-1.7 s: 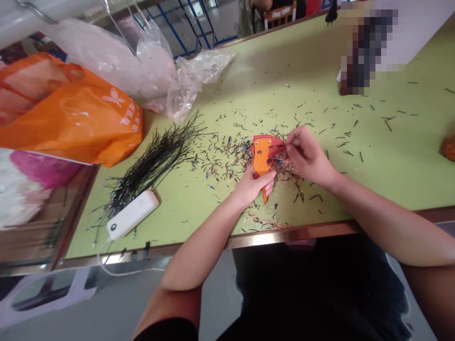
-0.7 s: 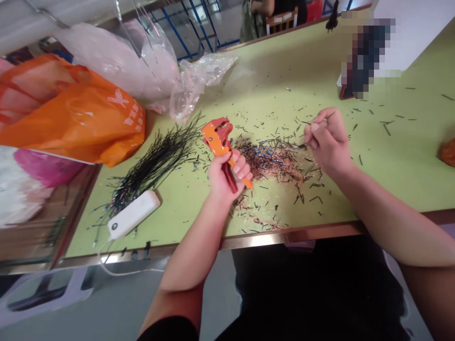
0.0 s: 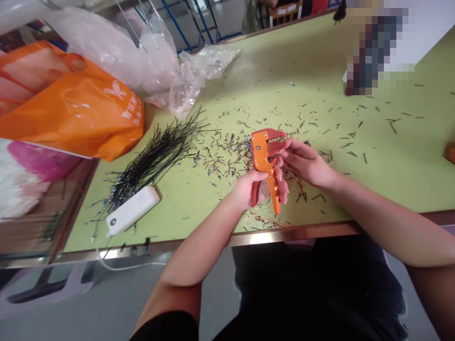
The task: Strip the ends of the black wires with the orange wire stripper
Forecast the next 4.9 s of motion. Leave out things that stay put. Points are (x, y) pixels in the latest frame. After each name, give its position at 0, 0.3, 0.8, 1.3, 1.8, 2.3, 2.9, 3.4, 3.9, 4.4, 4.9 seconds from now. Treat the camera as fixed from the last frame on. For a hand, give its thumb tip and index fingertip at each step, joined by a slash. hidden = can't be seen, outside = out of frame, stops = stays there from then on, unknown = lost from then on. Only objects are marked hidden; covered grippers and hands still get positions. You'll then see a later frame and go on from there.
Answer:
thin black wire: (283, 152) (284, 154) (283, 156) (281, 154) (281, 154) (282, 152) (289, 138) (287, 142) stops
left hand: (267, 174)/(275, 180) (271, 179)/(280, 184) (272, 181)/(280, 184) (280, 176)/(278, 184) (284, 175)/(275, 185) (286, 173)/(271, 186) (272, 169)/(270, 176) (277, 174)/(276, 176) (275, 172)/(275, 174) (281, 171)/(274, 177) (284, 170)/(271, 181)
right hand: (282, 152)/(280, 157) (282, 154)/(280, 158) (281, 155)/(279, 158) (279, 155)/(275, 157) (277, 156)/(271, 155) (277, 156)/(270, 155) (292, 139)/(295, 137) (288, 145)/(291, 146) (285, 144)/(293, 143) stops

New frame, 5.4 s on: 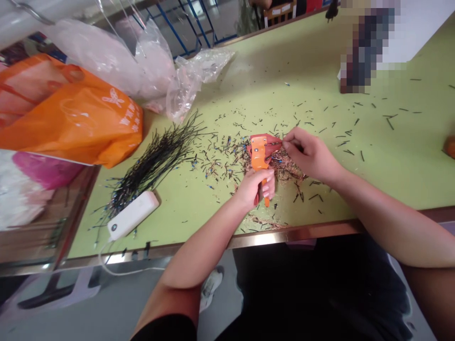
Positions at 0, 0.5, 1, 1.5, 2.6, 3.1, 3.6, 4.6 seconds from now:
orange wire stripper: (259, 159) (259, 159) (234, 148) (260, 161) (259, 157) (248, 153) (261, 162) (259, 162)
thin black wire: (280, 142) (281, 141) (289, 132) (277, 153) (277, 149) (276, 150) (276, 155) (273, 157)
left hand: (277, 171)/(265, 182) (273, 173)/(270, 183) (246, 157)/(248, 164) (266, 178)/(273, 186) (272, 180)/(279, 169) (261, 167)/(265, 166) (269, 181)/(283, 178) (276, 177)/(272, 185)
right hand: (281, 146)/(289, 151) (281, 144)/(285, 149) (292, 129)/(295, 138) (273, 157)/(269, 163) (277, 151)/(280, 157) (278, 149)/(280, 156) (273, 159)/(273, 163) (271, 162)/(270, 167)

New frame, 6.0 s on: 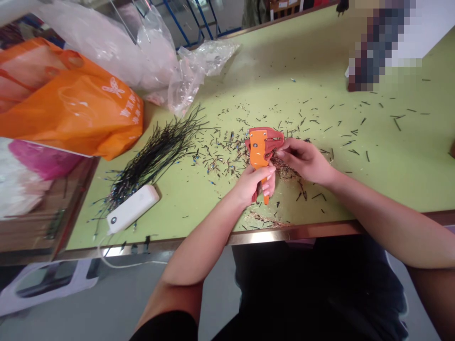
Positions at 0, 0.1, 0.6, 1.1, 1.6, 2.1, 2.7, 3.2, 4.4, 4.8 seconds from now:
thin black wire: (278, 150) (282, 144) (286, 137) (285, 139) (283, 141) (283, 140) (283, 142) (283, 142) (287, 142) (286, 137)
right hand: (277, 153)/(278, 158) (279, 150)/(281, 155) (288, 139)/(291, 146) (290, 141)/(284, 147) (288, 143)/(288, 143) (290, 143)/(286, 143) (291, 148)/(290, 146) (290, 148)/(295, 144) (292, 143)/(296, 142) (291, 136)/(298, 135)

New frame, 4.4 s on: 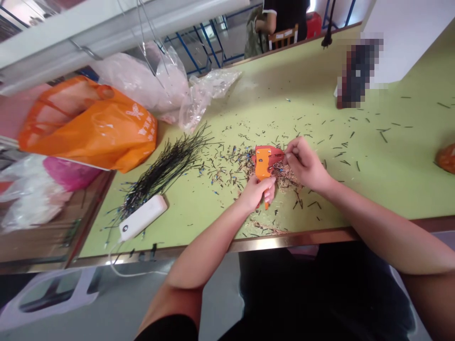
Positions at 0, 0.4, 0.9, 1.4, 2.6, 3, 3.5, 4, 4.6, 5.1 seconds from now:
orange wire stripper: (263, 168) (260, 166) (195, 157) (252, 167) (257, 170) (258, 168) (256, 169) (242, 164) (254, 174) (257, 173)
thin black wire: (282, 154) (280, 151) (312, 143) (283, 152) (279, 154) (282, 150) (287, 149) (286, 150) (278, 157) (280, 157)
left hand: (279, 178)/(267, 191) (272, 176)/(266, 186) (212, 154)/(214, 163) (260, 179)/(266, 183) (270, 183)/(268, 190) (266, 182)/(269, 189) (261, 188)/(271, 194) (242, 174)/(250, 178) (256, 186)/(268, 193) (266, 186)/(270, 191)
right hand: (286, 156)/(289, 155) (284, 150)/(290, 149) (320, 123)/(329, 122) (285, 153)/(285, 153) (283, 156)/(282, 159) (289, 149)/(286, 160) (294, 150)/(289, 161) (294, 146)/(292, 156) (283, 159)/(281, 168) (284, 156)/(288, 167)

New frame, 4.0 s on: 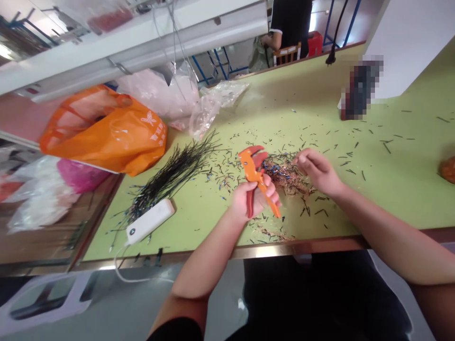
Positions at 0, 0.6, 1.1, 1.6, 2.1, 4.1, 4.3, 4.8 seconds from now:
orange wire stripper: (252, 171) (264, 181) (265, 181) (263, 178) (261, 184) (253, 175) (254, 175) (264, 179)
thin black wire: (294, 159) (286, 165) (288, 165) (291, 160) (297, 164) (310, 191) (308, 188) (350, 176)
left hand: (252, 181)/(259, 185) (267, 193)/(276, 200) (275, 193)/(277, 198) (269, 189)/(273, 198) (253, 196)/(261, 206) (257, 189)/(265, 194) (260, 188)/(268, 193) (271, 192)/(276, 194)
right hand: (302, 156)/(300, 165) (291, 168)/(289, 176) (293, 165)/(295, 175) (299, 159)/(301, 170) (315, 151)/(318, 166) (346, 183)/(351, 239) (325, 184)/(333, 202) (331, 218)/(323, 217)

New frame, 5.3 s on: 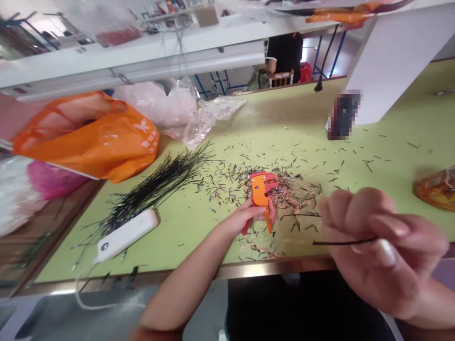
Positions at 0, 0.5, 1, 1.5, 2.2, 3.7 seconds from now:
orange wire stripper: (260, 194) (252, 188) (253, 190) (256, 193) (254, 193) (252, 187)
thin black wire: (292, 183) (272, 178) (267, 188) (266, 192) (267, 195) (269, 217)
left hand: (265, 208)/(271, 208) (256, 199)/(265, 203) (255, 202)/(265, 208) (259, 205)/(268, 212) (269, 208)/(263, 215) (267, 196)/(258, 208)

